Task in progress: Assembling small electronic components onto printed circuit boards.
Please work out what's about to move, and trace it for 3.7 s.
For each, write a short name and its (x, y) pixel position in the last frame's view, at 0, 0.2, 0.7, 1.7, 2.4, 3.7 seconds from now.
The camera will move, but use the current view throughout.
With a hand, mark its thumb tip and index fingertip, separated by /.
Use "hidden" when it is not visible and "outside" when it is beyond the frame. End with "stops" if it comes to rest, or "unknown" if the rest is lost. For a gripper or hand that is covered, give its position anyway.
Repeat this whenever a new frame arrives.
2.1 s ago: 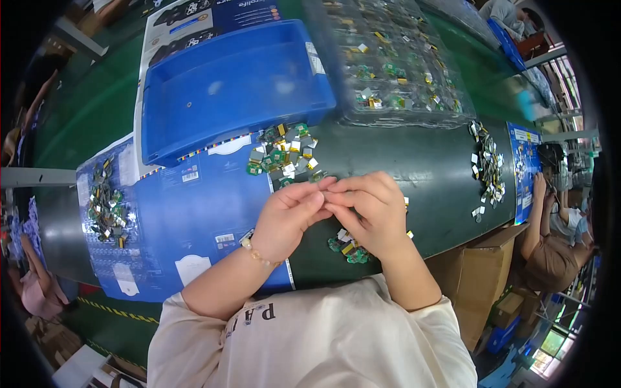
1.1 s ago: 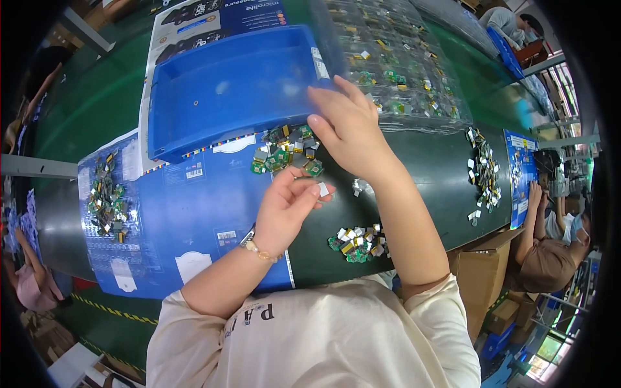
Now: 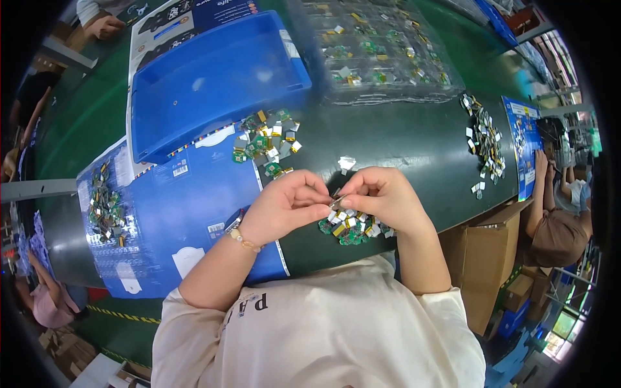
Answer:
round green circuit board with small display: (336, 202) (333, 209) (337, 214) (334, 213) (332, 193) (324, 187)
left hand: (324, 209)/(325, 197) (324, 213)/(331, 202) (326, 217)/(332, 210) (320, 212)/(327, 206) (307, 187)/(324, 186) (303, 181)/(319, 180)
right hand: (342, 202)/(343, 198) (340, 215)/(347, 207) (340, 221)/(351, 210) (336, 222)/(344, 214) (327, 200)/(336, 199) (322, 194)/(338, 192)

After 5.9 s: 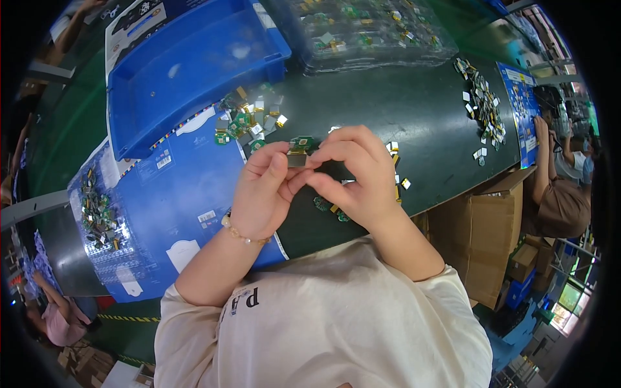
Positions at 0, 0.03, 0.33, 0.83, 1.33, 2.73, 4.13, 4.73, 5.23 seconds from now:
round green circuit board with small display: (301, 150) (302, 150) (305, 153) (305, 154) (290, 144) (305, 161) (304, 151) (302, 154) (299, 147)
left hand: (279, 157)/(292, 147) (278, 156)/(291, 146) (280, 161)/(289, 150) (292, 166)/(293, 153) (279, 159)/(289, 136) (296, 173)/(292, 159) (292, 158)/(296, 143) (287, 162)/(294, 145) (285, 161)/(291, 144)
right hand: (309, 171)/(323, 156) (311, 170)/(323, 156) (313, 165)/(323, 157) (314, 157)/(321, 154) (308, 168)/(304, 148) (317, 174)/(323, 165) (318, 164)/(322, 160) (319, 167)/(318, 154) (316, 165)/(315, 148)

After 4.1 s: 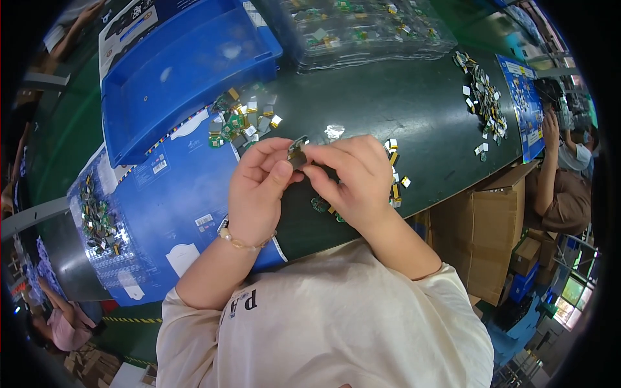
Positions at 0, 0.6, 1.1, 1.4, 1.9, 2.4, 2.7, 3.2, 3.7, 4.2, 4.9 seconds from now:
round green circuit board with small display: (298, 152) (295, 155) (293, 149) (293, 147) (292, 148) (293, 150) (303, 153) (266, 131) (268, 138) (240, 124) (240, 124)
left hand: (286, 160)/(289, 144) (281, 164)/(288, 146) (279, 164)/(284, 146) (278, 163)/(282, 149) (281, 165)/(285, 149) (283, 166)/(285, 148) (288, 168)/(290, 149) (250, 143)/(266, 134) (258, 146)/(277, 143) (223, 140)/(261, 140) (237, 143)/(263, 143)
right hand: (313, 166)/(316, 162) (314, 168)/(311, 156) (311, 166)/(308, 149) (312, 168)/(307, 155) (311, 169)/(304, 153) (309, 172)/(312, 164) (310, 175)/(318, 164) (345, 130)/(349, 124) (403, 155)/(400, 141) (397, 151)/(388, 133) (378, 152)/(393, 144)

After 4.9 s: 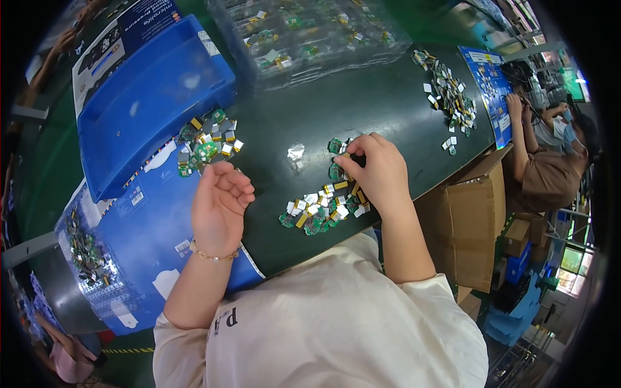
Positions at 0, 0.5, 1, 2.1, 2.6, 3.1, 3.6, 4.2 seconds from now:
round green circuit board with small display: (343, 155) (301, 155) (253, 187) (260, 176) (248, 162) (266, 171) (267, 178) (287, 188)
left hand: (204, 170)/(227, 168) (286, 202)/(297, 213) (245, 191)/(267, 184) (257, 188)/(274, 173) (257, 177)/(253, 145) (276, 190)/(279, 172) (242, 177)/(253, 169) (274, 195)/(278, 178)
right hand: (342, 163)/(356, 153) (305, 160)/(318, 153) (267, 190)/(270, 189) (274, 190)/(270, 180) (196, 95)/(197, 86) (268, 165)/(261, 163) (287, 176)/(284, 168) (290, 194)/(293, 187)

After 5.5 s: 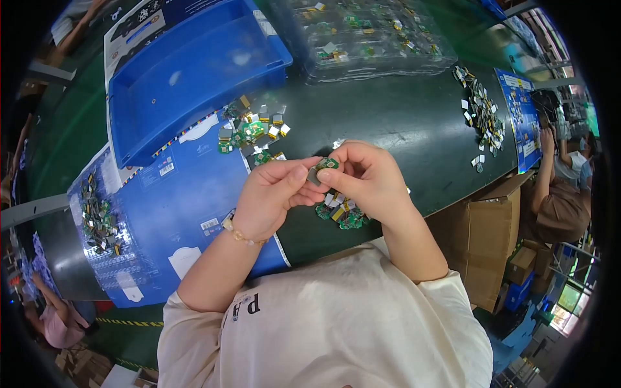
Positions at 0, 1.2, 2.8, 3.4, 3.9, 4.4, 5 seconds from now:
round green circuit board with small display: (323, 169) (319, 159) (235, 127) hidden hidden hidden hidden
left hand: (298, 168)/(317, 161) (301, 170)/(310, 167) (219, 140)/(241, 133) (254, 149)/(291, 123) (316, 188)/(340, 177) (340, 170)/(347, 145) (319, 173)/(328, 153)
right hand: (320, 176)/(331, 175) (327, 171)/(333, 167) (348, 144)/(355, 138) (350, 228)/(355, 183) (335, 225)/(346, 191) (303, 249)/(297, 215) (357, 198)/(366, 176)

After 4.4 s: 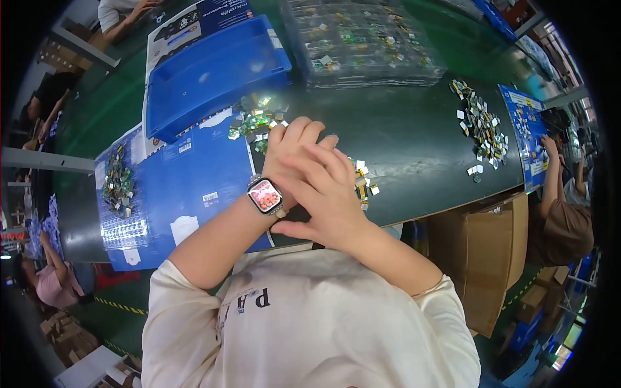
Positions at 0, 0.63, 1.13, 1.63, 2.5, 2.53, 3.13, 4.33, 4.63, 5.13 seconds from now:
round green circuit board with small display: hidden hidden (365, 188) (368, 165) (275, 138) (273, 138) (269, 130) (322, 173) stops
left hand: (329, 161)/(336, 140) (308, 160)/(317, 144) (293, 164)/(304, 160) (296, 168)/(307, 165) (271, 145)/(284, 140) (269, 144)/(281, 137) (268, 139)/(271, 128) (310, 175)/(321, 163) (306, 179)/(314, 167) (306, 171)/(315, 167)
right hand: (283, 220)/(279, 183) (336, 180)/(343, 159) (364, 192)/(375, 184) (372, 169)/(372, 156) (290, 158)/(280, 144) (290, 159)/(277, 143) (279, 84)/(257, 62) (331, 183)/(336, 178) (319, 180)/(326, 175) (319, 179)/(322, 175)

